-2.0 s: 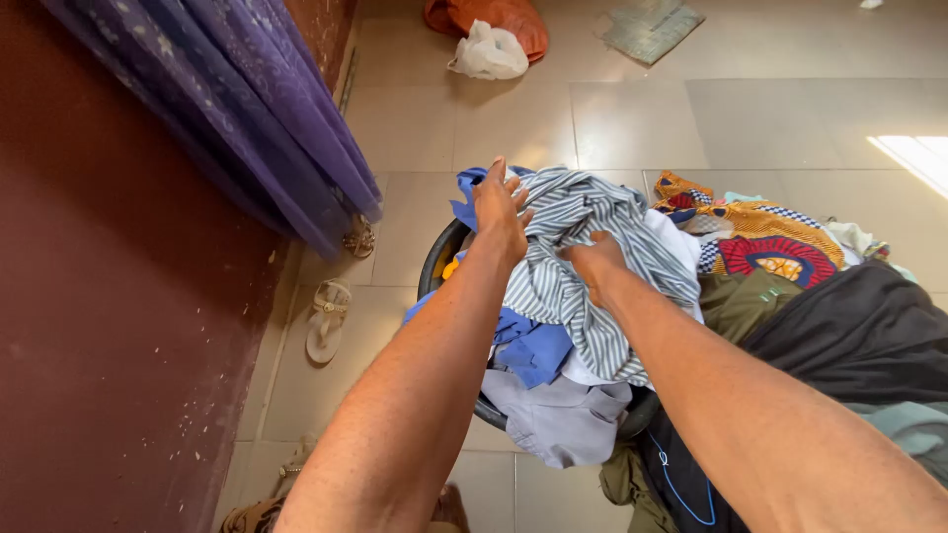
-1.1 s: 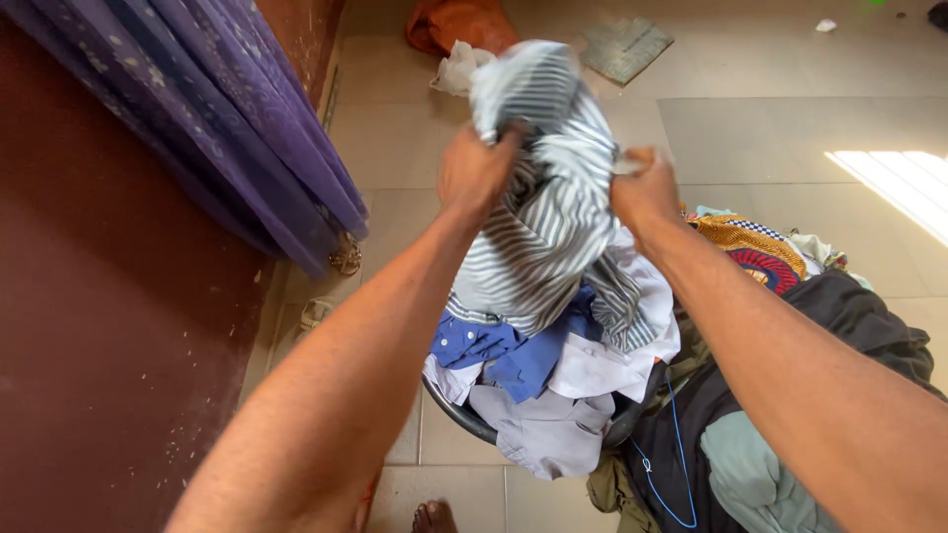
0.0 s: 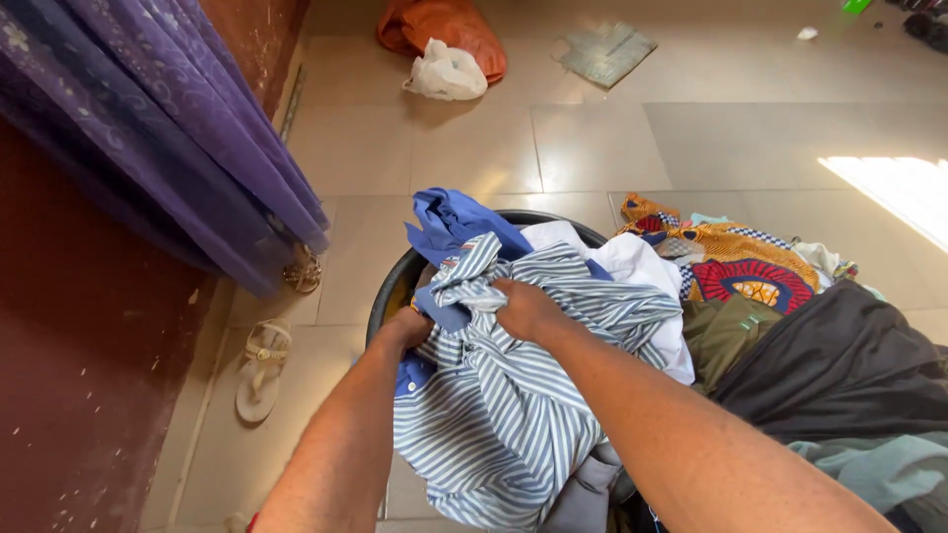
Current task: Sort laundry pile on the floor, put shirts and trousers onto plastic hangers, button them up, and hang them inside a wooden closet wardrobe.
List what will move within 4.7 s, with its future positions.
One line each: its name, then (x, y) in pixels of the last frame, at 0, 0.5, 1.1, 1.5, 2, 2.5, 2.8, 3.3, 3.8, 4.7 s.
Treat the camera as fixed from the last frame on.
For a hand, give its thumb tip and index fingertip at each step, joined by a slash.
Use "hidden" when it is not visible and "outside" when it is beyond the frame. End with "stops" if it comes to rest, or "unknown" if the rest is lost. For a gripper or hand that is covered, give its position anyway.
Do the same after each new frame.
blue and white striped shirt: (518, 378) (517, 387) (542, 320) (744, 216) (694, 268) (701, 128) (658, 84) outside (704, 88) hidden
yellow plastic hanger: hidden hidden (444, 166) outside hidden hidden hidden hidden outside hidden
plain blue shirt: (456, 237) (456, 237) (455, 240) (499, 147) (530, 16) (501, 161) (659, 196) stops
white shirt: (630, 274) (630, 274) (630, 274) (630, 274) (485, 174) (430, 165) (475, 153) (529, 147) (482, 14) hidden
left hand: (435, 316)/(419, 311) (424, 323)/(403, 314) (481, 165)/(459, 171) outside unknown
right hand: (506, 311)/(494, 285) (515, 312)/(516, 289) (569, 119)/(592, 146) outside outside outside outside outside outside unknown

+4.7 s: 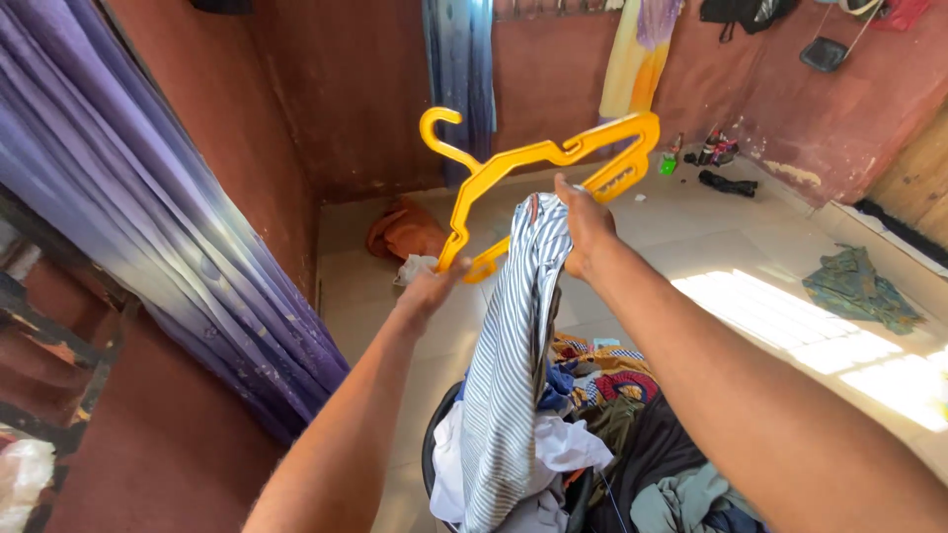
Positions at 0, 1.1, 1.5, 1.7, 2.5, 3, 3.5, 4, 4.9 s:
blue and white striped shirt: (508, 355) (466, 353) (487, 354) (517, 375) (455, 319) (469, 391) (287, 490) outside outside
yellow plastic hanger: (530, 175) (587, 225) (516, 285) (512, 252) (544, 339) (504, 263) (302, 342) (85, 466) (41, 497)
left hand: (468, 262)/(440, 262) (383, 229)/(393, 233) (404, 254)/(393, 246) (448, 274)/(430, 256) (349, 197)/(352, 186) (377, 270)/(371, 266) (49, 342)/(149, 329) outside unknown
right hand: (559, 175)/(540, 184) (569, 157)/(570, 190) (486, 249)/(484, 249) (482, 199)/(491, 207) (513, 289)/(505, 299) (399, 227)/(405, 236) (140, 302)/(134, 318) outside outside

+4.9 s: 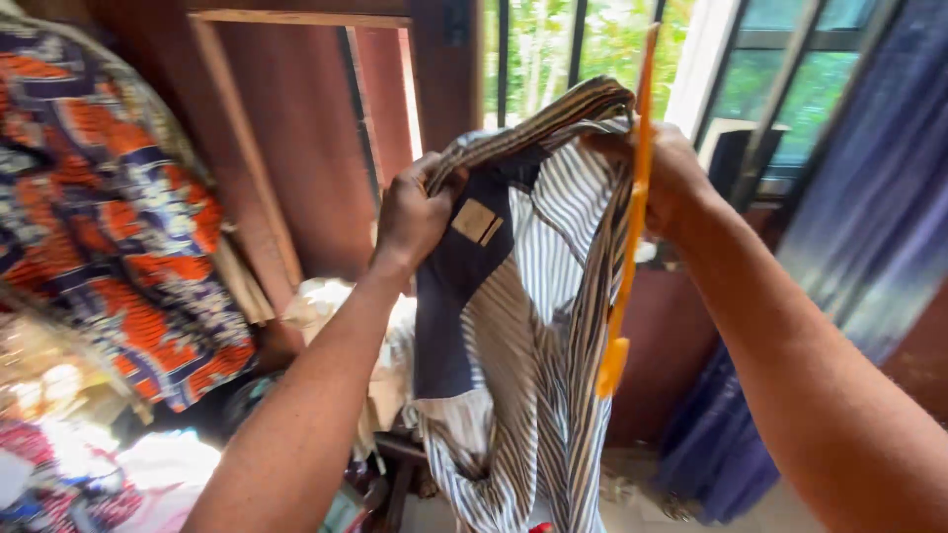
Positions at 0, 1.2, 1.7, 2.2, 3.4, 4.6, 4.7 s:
blue and white striped shirt: (521, 318) (123, 435) (59, 473) (90, 455) (53, 521) outside outside
yellow plastic hanger: (634, 222) (181, 312) (189, 311) (158, 337) (63, 356) outside outside
left hand: (462, 161)/(459, 170) outside outside outside outside outside outside
right hand: (580, 142)/(600, 149) (117, 248)/(136, 230) (52, 358)/(60, 361) (52, 411)/(61, 397) (91, 363)/(75, 375) outside (29, 299)/(16, 304)

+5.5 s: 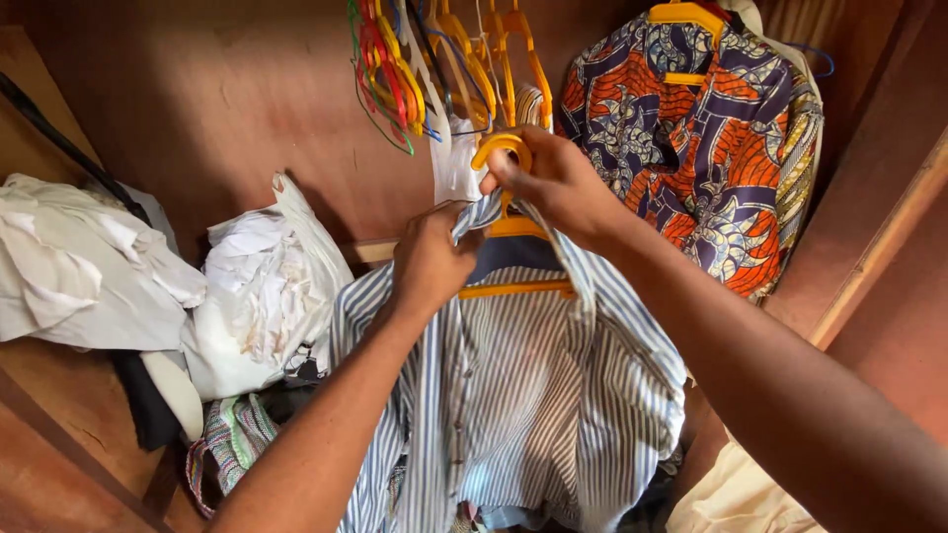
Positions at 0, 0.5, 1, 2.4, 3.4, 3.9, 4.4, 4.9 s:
blue and white striped shirt: (511, 385) (527, 360) (549, 340) (798, 261) (672, 203) (665, 200) (667, 195) (666, 203)
yellow plastic hanger: (511, 237) (504, 226) (580, 219) (811, 103) (695, 16) (689, 23) stops
left hand: (481, 229)/(478, 210) (446, 216)/(431, 192) (504, 414)/(534, 341) (796, 99)/(783, 89) outside outside outside outside
right hand: (493, 154)/(486, 161) (501, 127)/(500, 132) (540, 102)/(563, 122) (788, 52)/(814, 36) (723, 29)/outside (714, 51)/outside (708, 60)/outside (700, 61)/outside

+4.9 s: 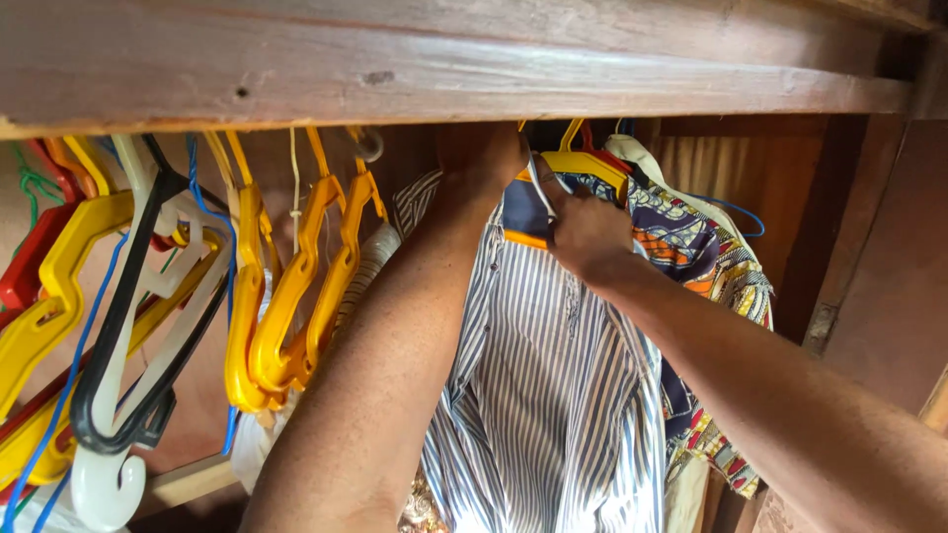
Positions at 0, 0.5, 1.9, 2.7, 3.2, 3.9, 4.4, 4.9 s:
blue and white striped shirt: (548, 385) (554, 367) (528, 357) (532, 368) (572, 355) (575, 364) (571, 368) (535, 362)
yellow plastic hanger: (524, 192) (524, 190) (476, 192) stops
left hand: (528, 130)/(510, 101) (565, 279)/(549, 269) (464, 242)/(467, 250) (449, 319)/(447, 300) (492, 390)/(487, 374) (495, 329)/(501, 335) (482, 341)/(473, 322) (427, 319)/(421, 321)
right hand: (550, 221)/(535, 154) (561, 192)/(559, 155) (497, 322)/(520, 302) (522, 282)/(517, 299) (510, 283)/(523, 241) (509, 324)/(506, 326) (520, 316)/(527, 308) (485, 318)/(482, 312)

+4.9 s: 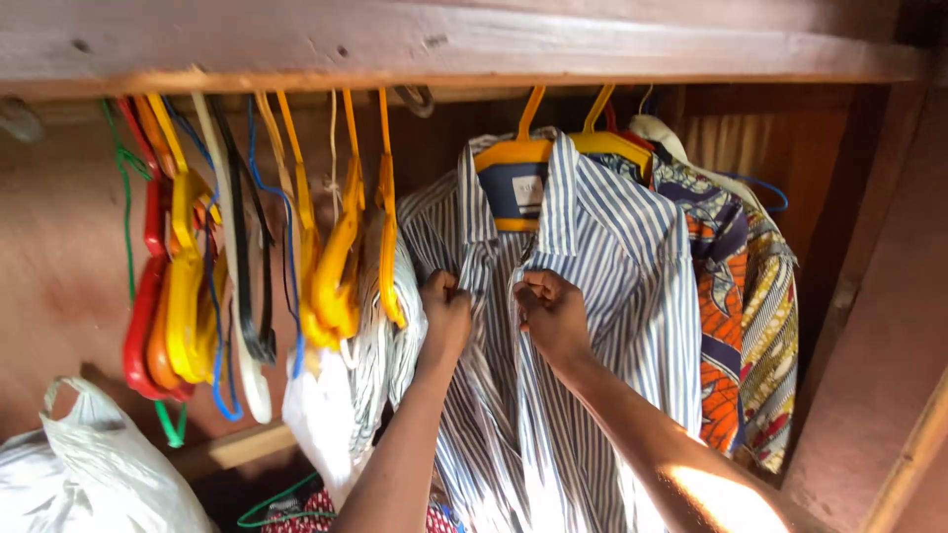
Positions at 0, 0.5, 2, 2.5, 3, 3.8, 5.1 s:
blue and white striped shirt: (563, 333) (563, 335) (564, 337) (562, 335) (561, 340) (562, 341) (566, 361)
left hand: (462, 295)/(456, 297) (487, 311)/(480, 278) (492, 301)/(493, 294) (491, 307)/(492, 295) (492, 307)/(491, 296) (497, 309)/(499, 300) (509, 316)/(505, 302)
right hand: (517, 289)/(514, 284) (499, 294)/(500, 283) (504, 305)/(501, 302) (501, 303)/(503, 295) (513, 318)/(506, 310) (514, 313)/(505, 308) (522, 302)/(517, 305)

